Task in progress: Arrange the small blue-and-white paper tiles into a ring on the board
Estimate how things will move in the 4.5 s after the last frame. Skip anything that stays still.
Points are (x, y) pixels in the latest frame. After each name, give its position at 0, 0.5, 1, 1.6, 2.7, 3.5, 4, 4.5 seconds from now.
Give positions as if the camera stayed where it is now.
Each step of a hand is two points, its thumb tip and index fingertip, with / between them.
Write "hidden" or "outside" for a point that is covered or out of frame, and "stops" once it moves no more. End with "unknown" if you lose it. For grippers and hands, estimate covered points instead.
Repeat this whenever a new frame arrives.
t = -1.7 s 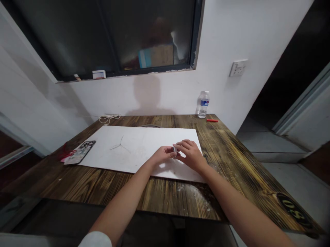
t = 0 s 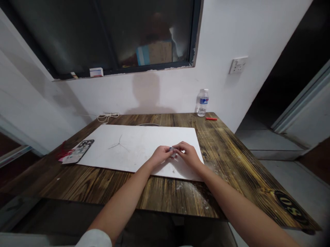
bunch of small blue-and-white paper tiles: (172, 150) (171, 149) (170, 146) (171, 147) (170, 149) (171, 153) (166, 151) (166, 151)
left hand: (177, 151)/(176, 155) (177, 152)/(173, 154) (174, 148)/(172, 150) (174, 147)/(173, 147) (170, 150)/(173, 150) (172, 158)/(172, 146) (178, 169)/(185, 159) (180, 168)/(186, 159)
right hand: (175, 149)/(172, 148) (174, 149)/(174, 150) (175, 147)/(176, 149) (177, 146)/(178, 147) (185, 139)/(182, 144) stops

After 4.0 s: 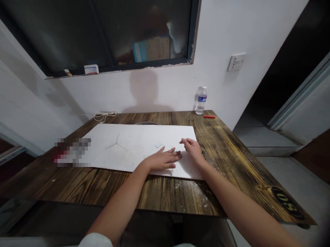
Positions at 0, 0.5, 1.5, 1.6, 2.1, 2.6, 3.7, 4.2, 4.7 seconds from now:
left hand: (176, 168)/(183, 157) (178, 167)/(184, 157) (169, 154)/(165, 143) (166, 151)/(159, 140) (171, 150)/(171, 143) (173, 153)/(179, 148) (168, 152)/(168, 144) (171, 153)/(171, 154) (166, 152)/(165, 146)
right hand: (183, 138)/(180, 144) (182, 139)/(180, 144) (180, 141)/(178, 145) (180, 141)/(178, 146) (175, 153)/(174, 157) (178, 146)/(177, 150) (174, 161)/(169, 159) (173, 157)/(170, 151) (174, 158)/(172, 158)

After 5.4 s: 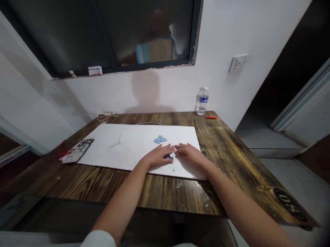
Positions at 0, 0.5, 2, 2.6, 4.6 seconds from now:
bunch of small blue-and-white paper tiles: (163, 143) (165, 145) (166, 156) (169, 154) (169, 152)
left hand: (173, 163)/(178, 150) (170, 160)/(167, 161) (169, 150)/(173, 145) (167, 171)/(175, 161) (165, 149)/(163, 151)
right hand: (178, 154)/(173, 154) (178, 153)/(176, 153) (172, 164)/(168, 162) (174, 158)/(169, 148) (174, 159)/(172, 159)

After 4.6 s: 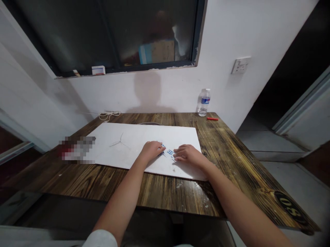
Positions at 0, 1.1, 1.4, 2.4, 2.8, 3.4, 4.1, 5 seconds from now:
bunch of small blue-and-white paper tiles: (170, 152) (169, 151) (170, 151) (168, 155) (167, 159) (169, 159) (165, 152) (174, 146)
left hand: (165, 149)/(164, 151) (169, 154)/(171, 146) (163, 148)/(164, 144) (164, 146)/(163, 140) (169, 146)/(170, 144) (171, 168)/(177, 151) (162, 149)/(158, 145) unknown
right hand: (175, 159)/(173, 159) (174, 159)/(170, 155) (174, 163)/(171, 163) (175, 157)/(173, 157) (172, 168)/(168, 160) (174, 161)/(174, 153) (173, 161)/(170, 159) (177, 154)/(175, 151)

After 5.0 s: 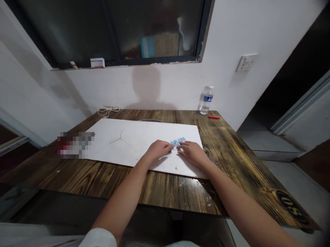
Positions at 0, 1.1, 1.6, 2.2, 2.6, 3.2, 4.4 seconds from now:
right hand: (178, 152)/(177, 149) (175, 155)/(172, 153) (178, 151)/(177, 150) (178, 149)/(176, 142) (178, 152)/(178, 143) (179, 147)/(181, 154) unknown

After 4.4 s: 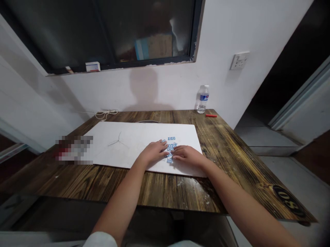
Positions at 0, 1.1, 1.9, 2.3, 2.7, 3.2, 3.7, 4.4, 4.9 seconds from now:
bunch of small blue-and-white paper tiles: (170, 148) (169, 148) (166, 143) (170, 145) (169, 145) (169, 149) (170, 148) (168, 144) (171, 144)
left hand: (169, 154)/(169, 149) (168, 160)/(168, 158) (166, 151)/(166, 143) (171, 153)/(171, 148) (175, 153)/(172, 156) (168, 144)/(167, 139) (169, 145)/(169, 144) (165, 151)/(166, 142) (165, 151)/(170, 150)

